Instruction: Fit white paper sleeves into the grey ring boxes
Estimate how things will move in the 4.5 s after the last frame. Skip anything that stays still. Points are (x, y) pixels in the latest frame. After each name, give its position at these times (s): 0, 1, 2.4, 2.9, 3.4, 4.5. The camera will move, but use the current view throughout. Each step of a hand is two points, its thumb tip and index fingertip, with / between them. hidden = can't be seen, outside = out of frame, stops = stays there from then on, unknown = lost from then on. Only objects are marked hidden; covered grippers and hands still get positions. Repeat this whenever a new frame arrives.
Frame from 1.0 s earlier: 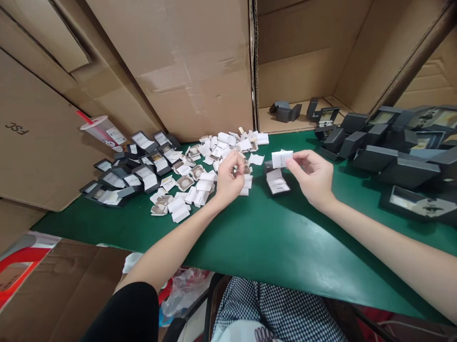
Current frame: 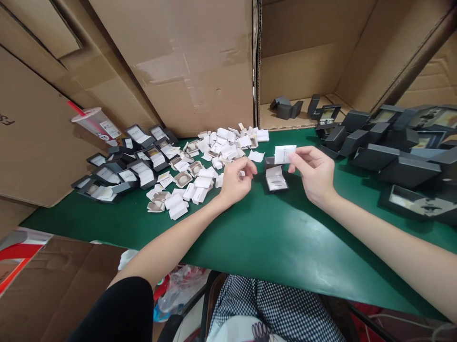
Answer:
grey ring box: (276, 177) (270, 178) (271, 186) stops
white paper lid liner: (285, 154) (283, 158) (275, 165) (282, 166) (278, 164) (264, 177)
left hand: (251, 177)/(254, 178) (263, 172)/(271, 169) (262, 170)/(267, 164) stops
right hand: (289, 155)/(293, 157) (287, 159)/(286, 152) (279, 166)/(273, 155) (287, 165)/(273, 162) (278, 165)/(276, 168) (270, 177)/(268, 175)

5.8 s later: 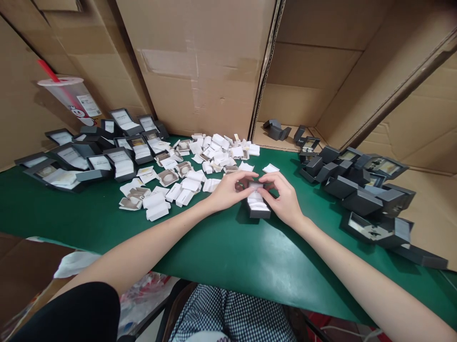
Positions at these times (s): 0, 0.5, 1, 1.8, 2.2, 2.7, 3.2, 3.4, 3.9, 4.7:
grey ring box: (258, 202) (256, 202) (256, 203) (252, 200) (201, 170) (118, 134) (119, 139) stops
white paper lid liner: (256, 188) (255, 188) (254, 189) (254, 195) (203, 168) hidden hidden hidden hidden hidden
left hand: (255, 189)/(259, 178) (253, 191)/(259, 178) (252, 193)/(260, 179) (248, 189)/(257, 185) (195, 165)/(200, 157) (126, 138)/(116, 120) (190, 152)/(180, 142) (200, 154)/(193, 145) (190, 151)/(182, 142) (207, 146)/(199, 141)
right hand: (261, 188)/(259, 183) (257, 194)/(257, 181) (256, 193)/(255, 184) (279, 174)/(272, 173) (267, 180)/(264, 181) (265, 182)/(262, 184) (263, 184)/(260, 186) stops

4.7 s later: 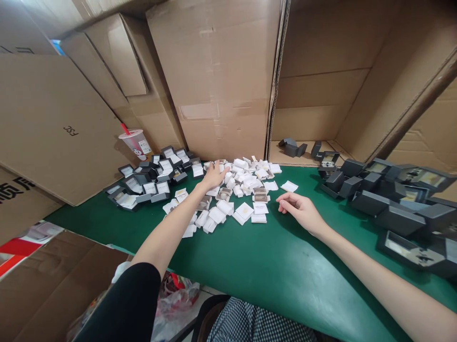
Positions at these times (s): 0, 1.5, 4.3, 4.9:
folded white paper sleeve: hidden hidden (281, 189) (301, 215)
left hand: (229, 167)/(222, 163) (210, 175)/(208, 174) (279, 195)/(280, 195) (296, 210)/(299, 212)

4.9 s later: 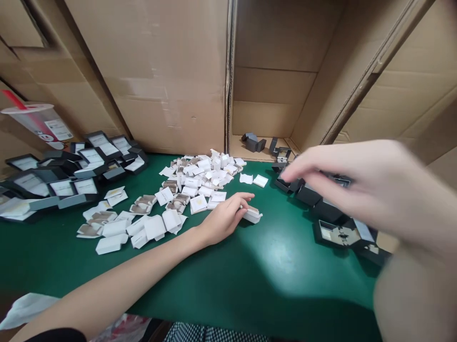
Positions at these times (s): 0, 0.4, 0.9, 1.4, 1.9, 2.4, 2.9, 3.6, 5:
grey ring box: (283, 182) (284, 178) (268, 152) (249, 204) (249, 210) (249, 201) (248, 196) (251, 195) (255, 196)
white paper hinge strip: (261, 181) (261, 181) (261, 181) (261, 181) (261, 181) (261, 181) (261, 186) (253, 197) (253, 202)
folded white paper sleeve: (251, 215) (249, 216) (243, 208) (228, 188) (239, 195) (232, 222) stops
left hand: (245, 211)/(248, 212) (244, 218)/(244, 218) (239, 209)/(248, 193) (226, 191)/(222, 177) (236, 198)/(231, 185) (228, 196)/(233, 191) (242, 214)/(253, 201) (242, 216)/(254, 212) (246, 220)/(258, 214)

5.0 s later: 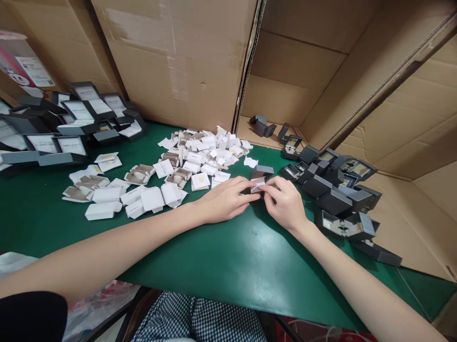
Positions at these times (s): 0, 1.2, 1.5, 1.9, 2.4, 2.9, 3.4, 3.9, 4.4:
folded white paper sleeve: (235, 203) (235, 203) (235, 203) (235, 203) (235, 203) (235, 203) (235, 199) (237, 181) (259, 182)
left hand: (248, 203)/(261, 198) (248, 205)/(260, 199) (248, 206)/(254, 197) (248, 207)/(252, 198) (248, 199)/(253, 194) (241, 188)/(240, 185) (243, 216)/(246, 192) (245, 187)/(248, 179) (258, 189)/(259, 175)
right hand: (269, 190)/(258, 190) (271, 187)/(256, 180) (269, 188)/(256, 180) (267, 191)/(253, 181) (269, 194)/(251, 189) (266, 193)/(252, 188) (258, 197)/(256, 188) (279, 185)/(273, 184) (263, 199)/(268, 189)

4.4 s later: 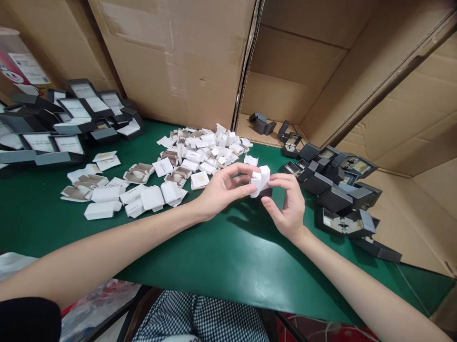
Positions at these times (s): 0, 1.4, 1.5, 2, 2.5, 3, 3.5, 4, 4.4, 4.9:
grey ring box: (264, 191) (248, 189) (248, 192) (248, 197) (248, 183) (251, 185) stops
folded white paper sleeve: (260, 180) (259, 187) (257, 190) (255, 191) stops
left hand: (259, 188)/(260, 173) (254, 200)/(253, 166) (252, 197)/(255, 172) (248, 210)/(257, 172) (249, 203)/(256, 168) stops
right hand: (264, 197)/(269, 187) (265, 196)/(259, 190) (263, 199)/(257, 193) (263, 200)/(256, 196) (259, 198)/(254, 190) (254, 200)/(252, 183) (252, 201)/(251, 184) (249, 201)/(246, 184) (261, 193)/(255, 185) (254, 201)/(253, 185)

